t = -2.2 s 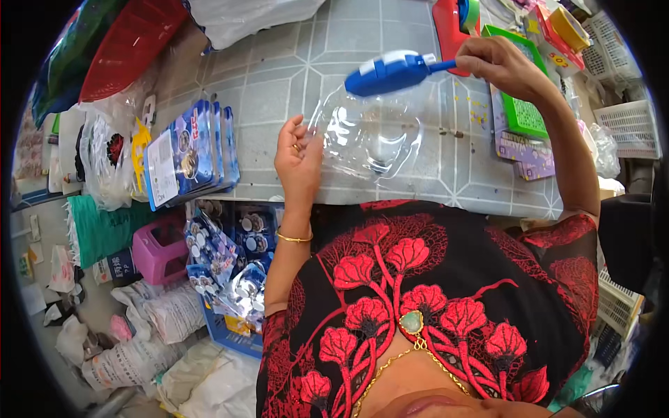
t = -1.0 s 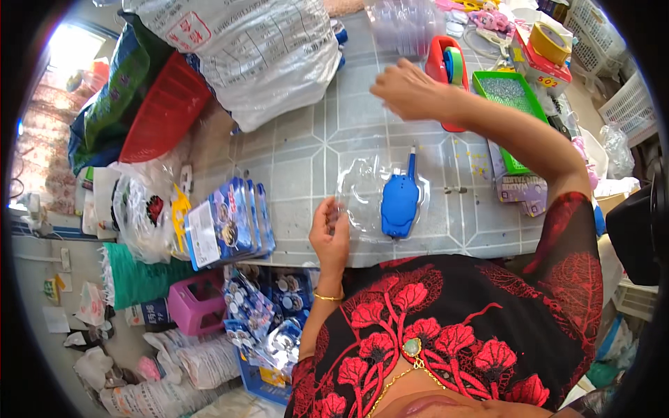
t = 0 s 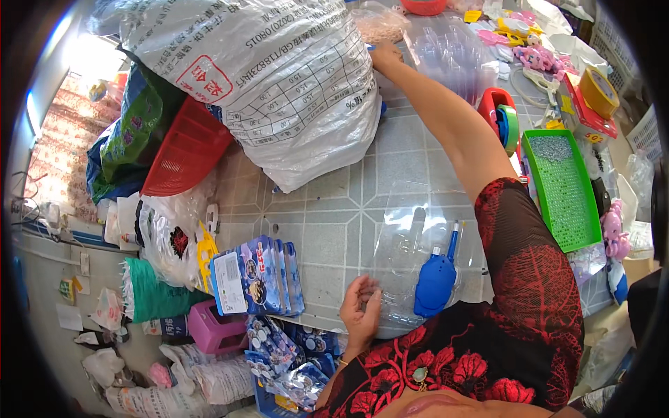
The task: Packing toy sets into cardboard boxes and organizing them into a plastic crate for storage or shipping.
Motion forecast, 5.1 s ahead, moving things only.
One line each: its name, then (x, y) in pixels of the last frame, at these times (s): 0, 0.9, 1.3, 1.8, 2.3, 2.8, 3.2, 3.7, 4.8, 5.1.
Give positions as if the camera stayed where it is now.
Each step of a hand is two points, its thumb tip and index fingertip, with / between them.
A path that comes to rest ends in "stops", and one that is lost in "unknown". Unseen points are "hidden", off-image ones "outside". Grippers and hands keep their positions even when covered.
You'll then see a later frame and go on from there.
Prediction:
blue toy walkie-talkie: hidden (382, 296) (412, 242) (400, 276) (399, 293) (390, 305) (395, 311) (401, 311) stops
clear plastic blister tray: (420, 266) (420, 266) (420, 266) (424, 269) (424, 272) (412, 284) (413, 288) (416, 293) stops
blue cartoon backing card: (240, 277) (240, 277) (240, 277) (240, 277) (240, 277) (240, 277) (251, 270) (250, 282) (251, 291) (247, 281)
left hand: (379, 294)/(365, 276) (379, 293)/(404, 265) (350, 279)/(342, 257) (406, 297)/(373, 275) (405, 309)/(385, 291) (393, 310)/(370, 296) (398, 314)/(376, 301) (287, 318)/(294, 313) (281, 320)/(295, 323) (379, 315)/(363, 298)
right hand: (361, 52)/(379, 50) (408, 285)/(390, 267) (428, 185)/(428, 177) (422, 235)/(412, 210) (449, 223)/(442, 194) (332, 244)/(313, 235) (275, 225)/(268, 211) (281, 242)/(276, 229) (279, 275)/(287, 282) (311, 234)/(315, 216)

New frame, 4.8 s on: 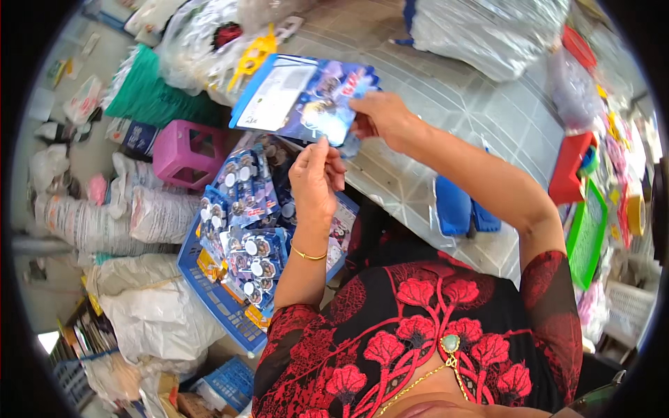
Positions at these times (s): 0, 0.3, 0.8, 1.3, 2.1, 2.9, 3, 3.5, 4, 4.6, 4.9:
blue toy walkie-talkie: (485, 217) (485, 217) (457, 202) (437, 191) (440, 195) (436, 190) (435, 192) (441, 192) (444, 190) (445, 195) (450, 203)
blue toy walkie-talkie: (453, 206) (453, 206) (442, 167) (457, 164) (460, 169) (457, 169) (456, 169) (460, 169) (463, 167) (462, 168) (458, 161)
clear plastic blister tray: (466, 201) (466, 201) (447, 179) (451, 185) (457, 190) (454, 190) (453, 191) (456, 193) stops
blue cartoon backing card: (303, 99) (396, 55) (547, 202) (507, 246) (516, 252) (512, 248) (514, 251) (517, 258) (520, 260) (519, 253) (514, 248)
left hand: (324, 142)/(334, 154) (419, 195)/(412, 172) (429, 146)/(449, 128) (454, 139)/(474, 143) (457, 147)/(473, 150) (442, 247)/(457, 232) (443, 245)/(457, 235) (447, 244)/(457, 242) (443, 240)/(451, 239) (456, 244)/(464, 241) (449, 188)/(461, 167)
right hand: (349, 100)/(349, 112) (466, 75)/(470, 69) (596, 240)/(598, 227) (547, 276)/(543, 266) (550, 285)/(548, 277) (552, 279)/(552, 271) (553, 283)/(553, 275) (555, 293)/(558, 286) (558, 295)/(561, 288) (553, 284)/(552, 278) (544, 277)/(546, 268)

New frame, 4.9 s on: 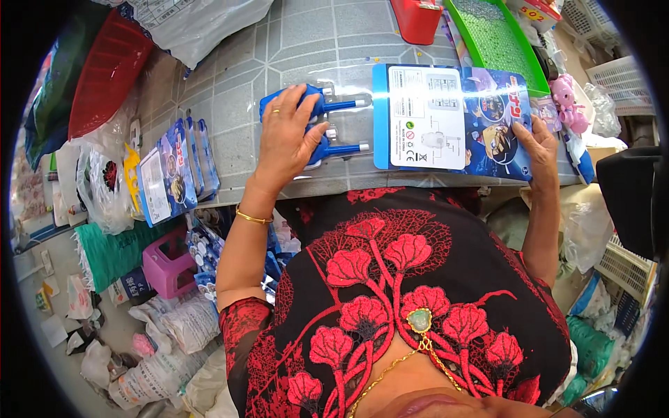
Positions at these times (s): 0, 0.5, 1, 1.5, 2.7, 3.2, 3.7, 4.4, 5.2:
blue toy walkie-talkie: (295, 102) (296, 103) (296, 102) (271, 110) hidden hidden hidden hidden hidden
clear plastic blister tray: (329, 125) (331, 124) (335, 122) (270, 133) (258, 110) hidden hidden hidden hidden
blue cartoon backing card: (454, 120) (453, 115) (446, 113) (382, 114) (343, 109) (338, 108) (333, 106) (340, 102) (324, 113)
left hand: (327, 127)/(318, 98) (327, 126)/(317, 97) (329, 126)/(319, 96) (324, 124)/(312, 90) (265, 116)/(251, 103) (255, 111)/(253, 105) (252, 112)/(254, 106) (248, 139)/(248, 131) (247, 128)/(232, 114)
right hand: (519, 123)/(514, 111) (516, 119)/(511, 107) (506, 112)/(500, 97) (448, 102)/(446, 91) (412, 75)/(407, 73) (410, 74)/(404, 72) (398, 69)/(393, 68) (392, 66)/(389, 67) (388, 64)/(383, 71)

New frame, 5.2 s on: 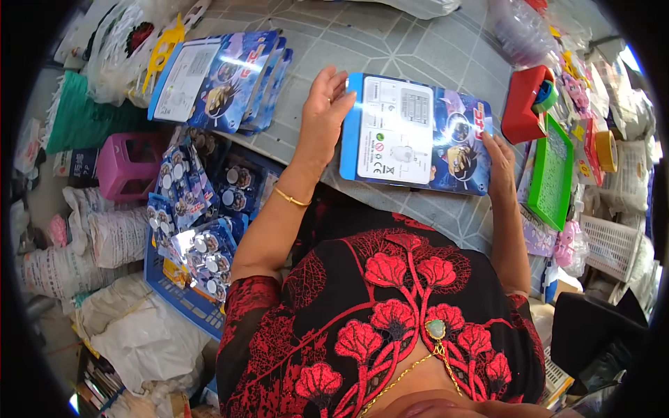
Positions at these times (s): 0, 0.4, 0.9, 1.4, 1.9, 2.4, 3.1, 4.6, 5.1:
blue cartoon backing card: (418, 134) (411, 136) (412, 122) (407, 135) (400, 131) (404, 123) (395, 111) (392, 117) (396, 117)
left hand: (352, 98)/(338, 71) (371, 106)/(356, 74) (359, 122)/(344, 99) (399, 126)/(392, 106) (400, 123)/(386, 96) (394, 117)/(363, 87) (405, 185)/(404, 134) (353, 111)/(345, 95) (357, 112)/(348, 95)
right hand: (483, 133)/(474, 133) (483, 128)/(473, 128) (481, 148)/(472, 135) (465, 135)/(457, 130) (459, 129)/(451, 123) (460, 168)/(462, 152) (445, 151)/(443, 139) (551, 119)/(552, 129) (541, 134)/(537, 136)

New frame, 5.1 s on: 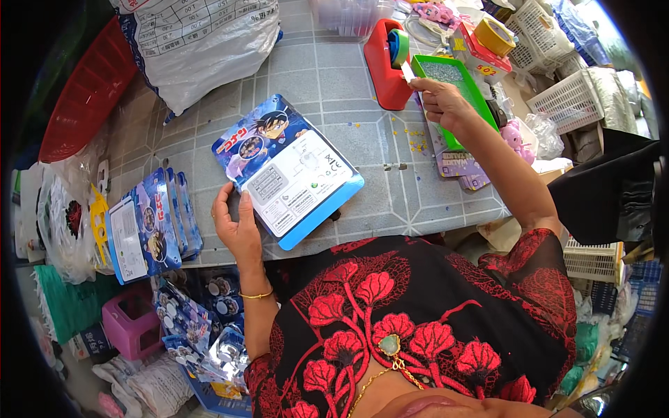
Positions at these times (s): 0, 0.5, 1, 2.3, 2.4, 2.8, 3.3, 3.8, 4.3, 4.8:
blue cartoon backing card: (287, 170) (285, 171) (284, 172) (284, 172) (284, 172) (284, 172) (284, 172) (287, 171) (288, 175) (313, 175)
piece of clear tape: (408, 72) (406, 76) (408, 91) (263, 169) (258, 167) (242, 179) (243, 178) (249, 176) hidden hidden
left hand: (244, 195)/(232, 185) (241, 194)/(230, 184) (284, 191)/(265, 171) (251, 176)/(253, 170) (231, 180)/(234, 171) (224, 189)/(231, 181) (232, 184)/(242, 179) (243, 177)/(249, 184) (243, 190)/(249, 197) (322, 234)/(333, 243)
right hand: (412, 82)/(411, 87) (407, 84)/(408, 92) (401, 98)/(404, 102) (270, 171)/(275, 171) (264, 166)/(270, 169) (244, 169)/(256, 169) (242, 171)/(256, 168) (249, 166)/(263, 160) (275, 149)/(287, 142) (417, 73)/(411, 77)

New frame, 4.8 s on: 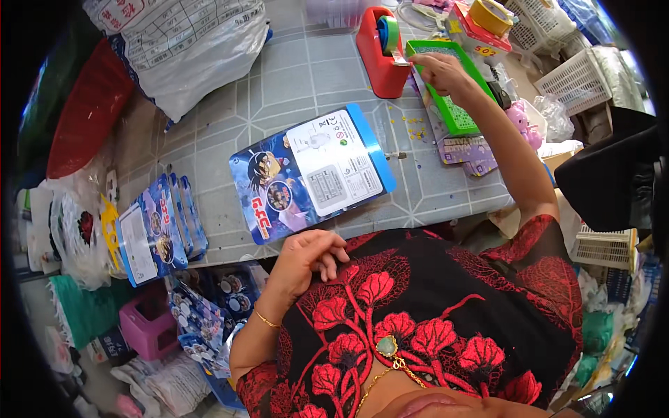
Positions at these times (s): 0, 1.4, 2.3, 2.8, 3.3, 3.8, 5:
piece of clear tape: hidden (399, 62) (318, 157) (284, 157) (273, 159) stops
left hand: (324, 233)/(336, 241) (266, 183)/(260, 188) (316, 154)/(313, 153) (275, 153)/(275, 153) (235, 148)/(244, 147) (265, 149)/(272, 160) (272, 164)/(276, 158)
right hand: (416, 58)/(411, 63) (403, 67)/(405, 75) (324, 162)/(327, 159) (293, 159)/(294, 154) (279, 154)/(286, 158) (297, 154)/(285, 157) (282, 149)/(289, 152)

